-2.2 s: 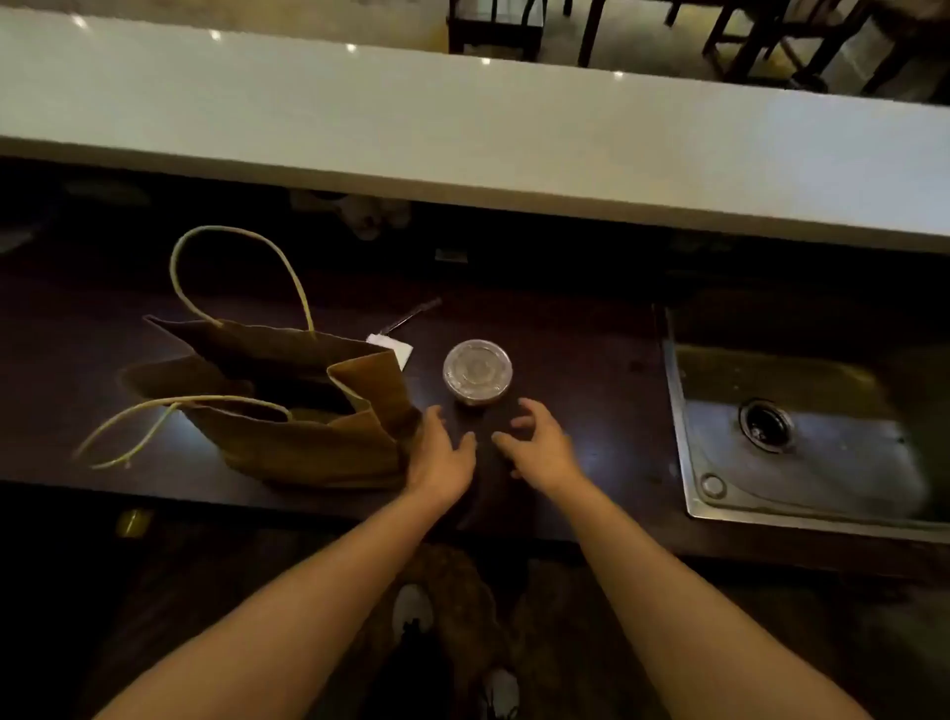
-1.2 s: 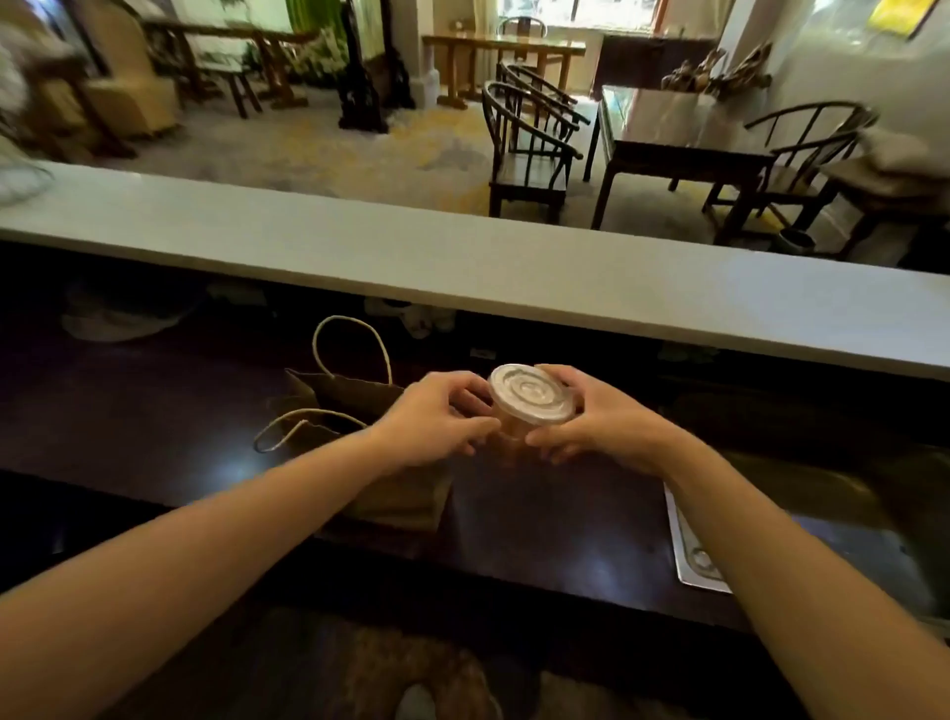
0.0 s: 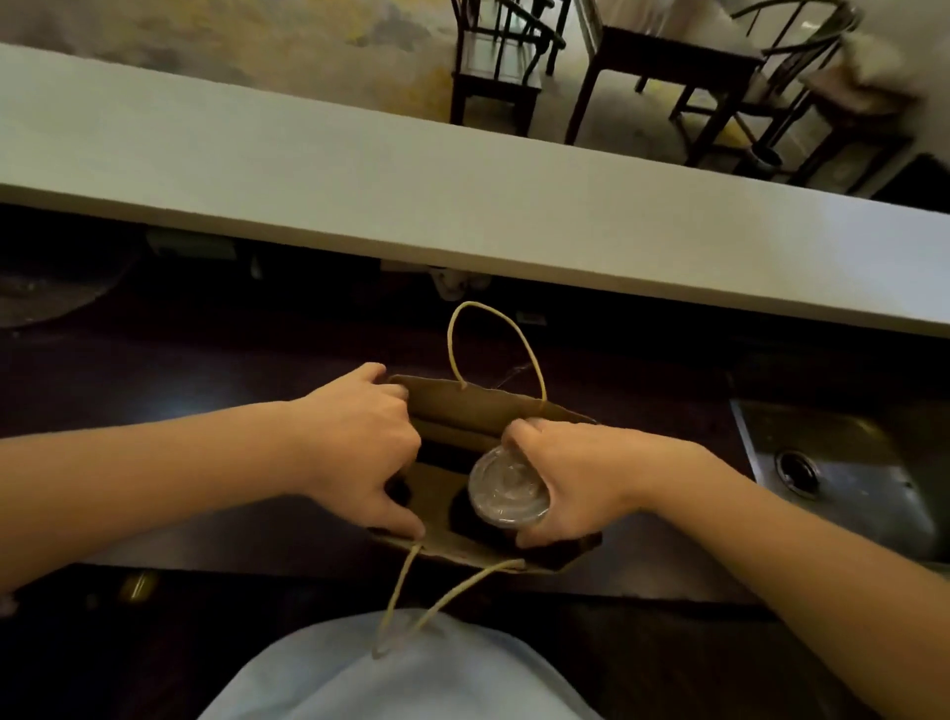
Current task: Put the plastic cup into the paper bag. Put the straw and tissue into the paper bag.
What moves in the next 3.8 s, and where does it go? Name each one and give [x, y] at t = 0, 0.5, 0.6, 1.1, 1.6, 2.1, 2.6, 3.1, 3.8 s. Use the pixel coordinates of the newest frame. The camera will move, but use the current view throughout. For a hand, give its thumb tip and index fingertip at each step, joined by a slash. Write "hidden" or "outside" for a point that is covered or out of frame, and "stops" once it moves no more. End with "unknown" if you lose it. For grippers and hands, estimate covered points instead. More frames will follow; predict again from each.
clear plastic cup with lid: [508, 487] [458, 493] [461, 502] [464, 509] [492, 499] stops
brown paper bag with handles: [475, 475] [483, 479] [483, 485] [491, 490] [480, 475] stops
wrapped black straw: [509, 376] [509, 376] [509, 376] [509, 376] [509, 376] [509, 376] [482, 401] [565, 298] [529, 442]
white tissue: [494, 415] [494, 415] [494, 415] [494, 415] [494, 415] [489, 426] [476, 445] [581, 336] [528, 504]
left hand: [424, 527]/[377, 479] [425, 518]/[368, 460] [429, 521]/[374, 464] [432, 512]/[377, 458] [501, 309]/[476, 321] [470, 397]/[474, 386] [456, 418]/[453, 414] [464, 319]/[477, 313] [453, 445]/[437, 451]
right hand: [516, 540]/[501, 446] [482, 523]/[470, 438] [490, 505]/[475, 449] [498, 508]/[475, 454] [595, 364]/[594, 376] [515, 405]/[512, 394] [500, 419]/[496, 416] [600, 337]/[575, 309] [563, 492]/[557, 492]

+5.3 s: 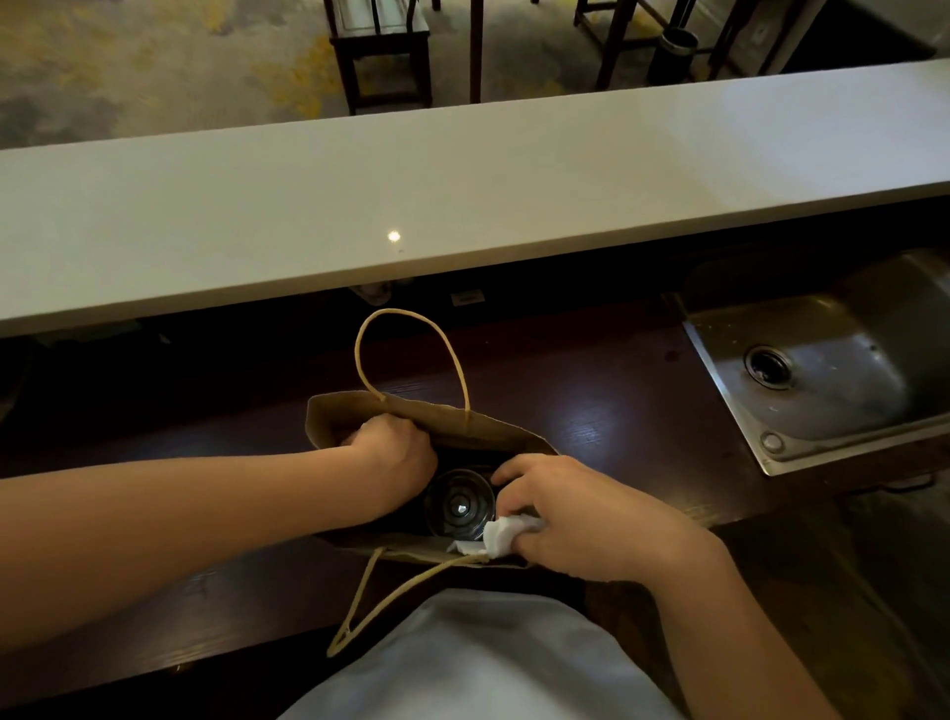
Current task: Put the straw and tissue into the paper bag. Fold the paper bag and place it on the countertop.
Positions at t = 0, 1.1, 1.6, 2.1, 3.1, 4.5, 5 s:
brown paper bag with handles: [438, 482] [432, 507] [438, 475] [435, 479] [436, 489] [409, 515] [412, 508]
white tissue: [502, 536] [386, 497] [385, 499] [380, 514] hidden hidden hidden
left hand: [396, 459]/[390, 455] [289, 654]/[337, 542] [288, 527]/[305, 516] [297, 555]/[288, 535] [369, 547]/[370, 491] [398, 497]/[414, 483] [349, 516]/[354, 504]
right hand: [516, 522]/[495, 534] [395, 481]/[389, 485] [388, 493]/[376, 483] [397, 504]/[383, 494] [506, 511]/[485, 495] [451, 487]/[431, 492] [468, 475]/[462, 469]

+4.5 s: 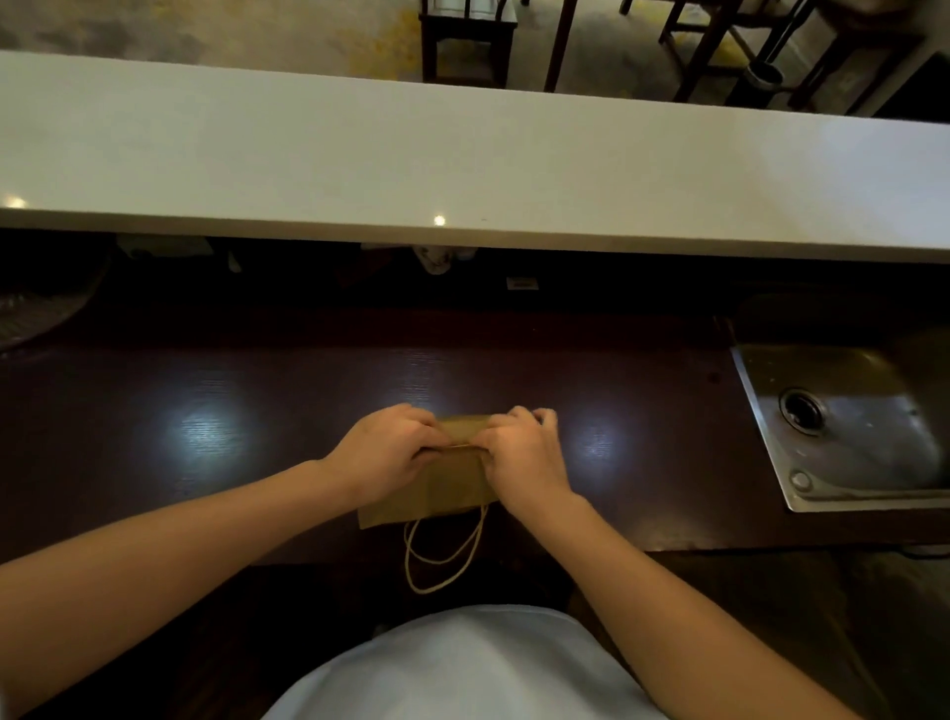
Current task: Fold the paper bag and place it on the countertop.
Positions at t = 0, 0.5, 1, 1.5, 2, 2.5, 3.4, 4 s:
brown paper bag with handles: [442, 472] [444, 467] [439, 461] [438, 457] [416, 404] [414, 99] [497, 141] [497, 132]
left hand: [439, 451]/[455, 442] [388, 461]/[393, 451] [381, 484]/[390, 444] [380, 457]/[390, 426] [318, 375]/[350, 348] [265, 0]/outside [415, 75]/[423, 45] [436, 62]/[454, 35]
right hand: [488, 453]/[469, 454] [505, 446]/[500, 439] [512, 465]/[504, 433] [498, 444]/[491, 424] [511, 374]/[491, 345] [551, 41]/[533, 15] [585, 105]/[580, 95] [569, 74]/[553, 39]

